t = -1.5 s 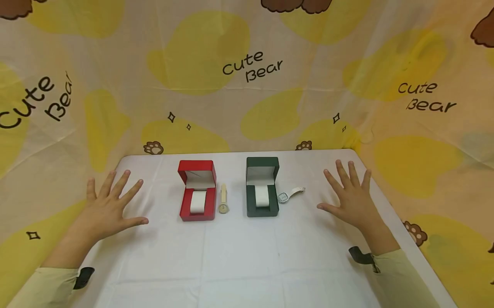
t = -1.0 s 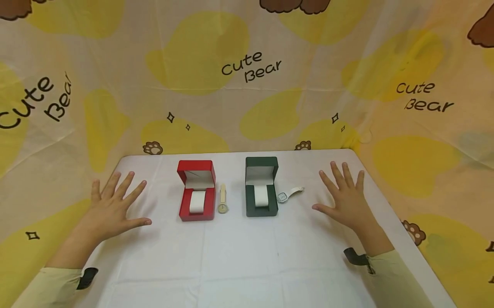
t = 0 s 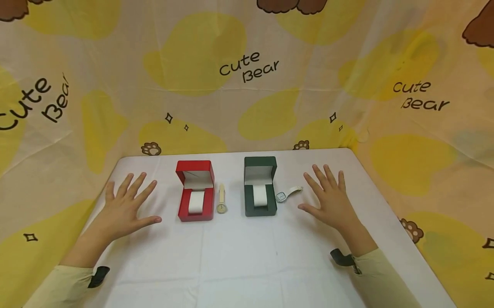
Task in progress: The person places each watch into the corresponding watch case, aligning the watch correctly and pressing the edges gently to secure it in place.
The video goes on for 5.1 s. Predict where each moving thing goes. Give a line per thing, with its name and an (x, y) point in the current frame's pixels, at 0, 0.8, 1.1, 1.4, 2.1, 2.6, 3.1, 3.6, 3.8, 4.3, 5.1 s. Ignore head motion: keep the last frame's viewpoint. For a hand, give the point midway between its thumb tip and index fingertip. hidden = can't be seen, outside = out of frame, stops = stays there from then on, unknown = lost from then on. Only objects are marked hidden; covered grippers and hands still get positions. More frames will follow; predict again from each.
left hand: (154, 201) (165, 201) (170, 202) (173, 202) (182, 200) (187, 200) (190, 200) stops
right hand: (299, 190) (285, 192) (278, 193) (272, 195) (257, 198) (244, 200) (234, 203) (227, 204) (224, 204) (222, 206) (218, 206)

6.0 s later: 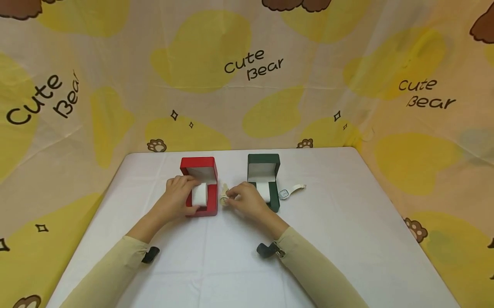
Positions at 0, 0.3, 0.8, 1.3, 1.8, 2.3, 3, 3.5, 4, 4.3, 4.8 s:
cream-strap round watch: (225, 200) (227, 199) (234, 197) (249, 203) (256, 205) (252, 205) (248, 207) (247, 207) (246, 208) (244, 206) (238, 198)
white watch cushion: (200, 195) (199, 193) (207, 192) (221, 202) (228, 208) (232, 207) (236, 211) (238, 212) (240, 213) (239, 212) (233, 204)
left hand: (196, 195) (195, 194) (204, 194) (217, 205) (226, 210) (228, 208) (234, 212) (235, 212) (237, 211) (236, 211) (229, 205)
right hand: (223, 199) (226, 198) (235, 197) (248, 201) (256, 205) (253, 205) (248, 206) (247, 206) (247, 204) (246, 205) (243, 208)

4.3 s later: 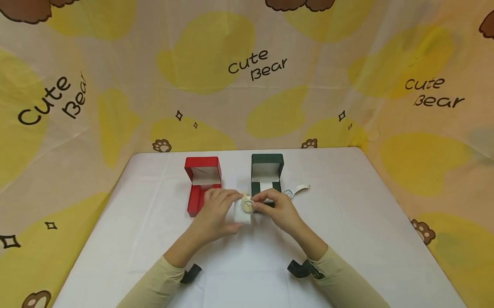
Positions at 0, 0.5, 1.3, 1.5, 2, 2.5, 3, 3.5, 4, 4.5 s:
cream-strap round watch: (247, 205) (241, 198) (241, 198) (241, 198) (240, 198) (240, 197) (239, 198) (239, 199) (242, 206) (243, 206)
white watch cushion: (242, 211) (237, 204) (237, 204) (236, 204) (235, 204) (235, 202) (235, 203) (235, 202) (238, 207) (240, 207)
left hand: (239, 211) (232, 205) (233, 206) (233, 205) (233, 204) (231, 203) (232, 204) (232, 203) (234, 208) (235, 209)
right hand: (249, 204) (246, 208) (246, 210) (246, 211) (245, 212) (246, 212) (246, 213) (243, 214) (245, 213) (246, 208)

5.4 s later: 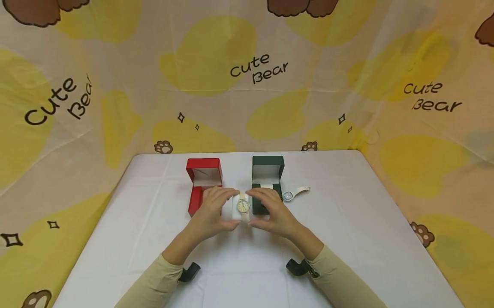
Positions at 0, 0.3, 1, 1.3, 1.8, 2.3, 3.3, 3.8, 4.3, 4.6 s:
cream-strap round watch: (243, 206) (245, 207) (246, 205) (247, 205) (246, 202) (245, 201) (242, 202) (242, 203) (234, 206) (231, 205)
left hand: (237, 209) (238, 209) (238, 208) (239, 208) (240, 206) (239, 204) (236, 203) (235, 205) (228, 208) (224, 208)
right hand: (245, 209) (245, 210) (248, 208) (247, 207) (246, 205) (244, 203) (238, 203) (239, 202) (236, 206) (233, 206)

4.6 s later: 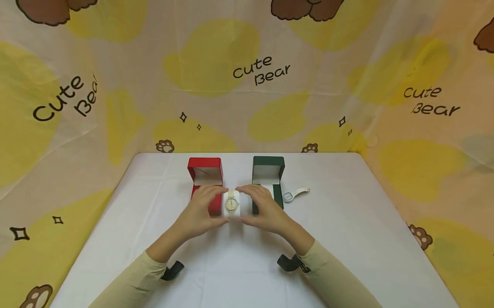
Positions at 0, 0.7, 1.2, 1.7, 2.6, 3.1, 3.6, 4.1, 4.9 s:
cream-strap round watch: (232, 204) (217, 197) (206, 193) (203, 189) (203, 191) (204, 191) stops
white watch cushion: (232, 204) (217, 198) (207, 195) (204, 191) (204, 193) (205, 194) stops
left hand: (225, 206) (212, 198) (200, 196) (197, 191) (196, 192) (196, 194) stops
right hand: (234, 205) (220, 198) (210, 194) (206, 191) (206, 193) stops

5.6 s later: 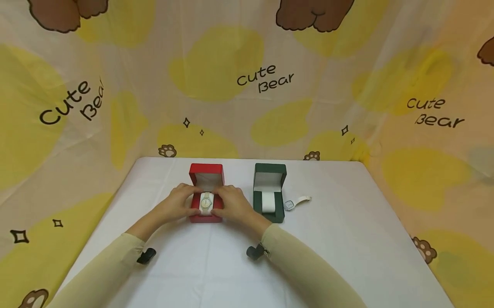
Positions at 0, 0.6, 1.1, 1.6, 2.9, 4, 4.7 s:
left hand: (198, 202) (196, 203) (189, 198) (184, 193) (187, 169) (188, 172) (186, 180)
right hand: (209, 203) (211, 202) (218, 196) (222, 188) (218, 170) (217, 173) (216, 180)

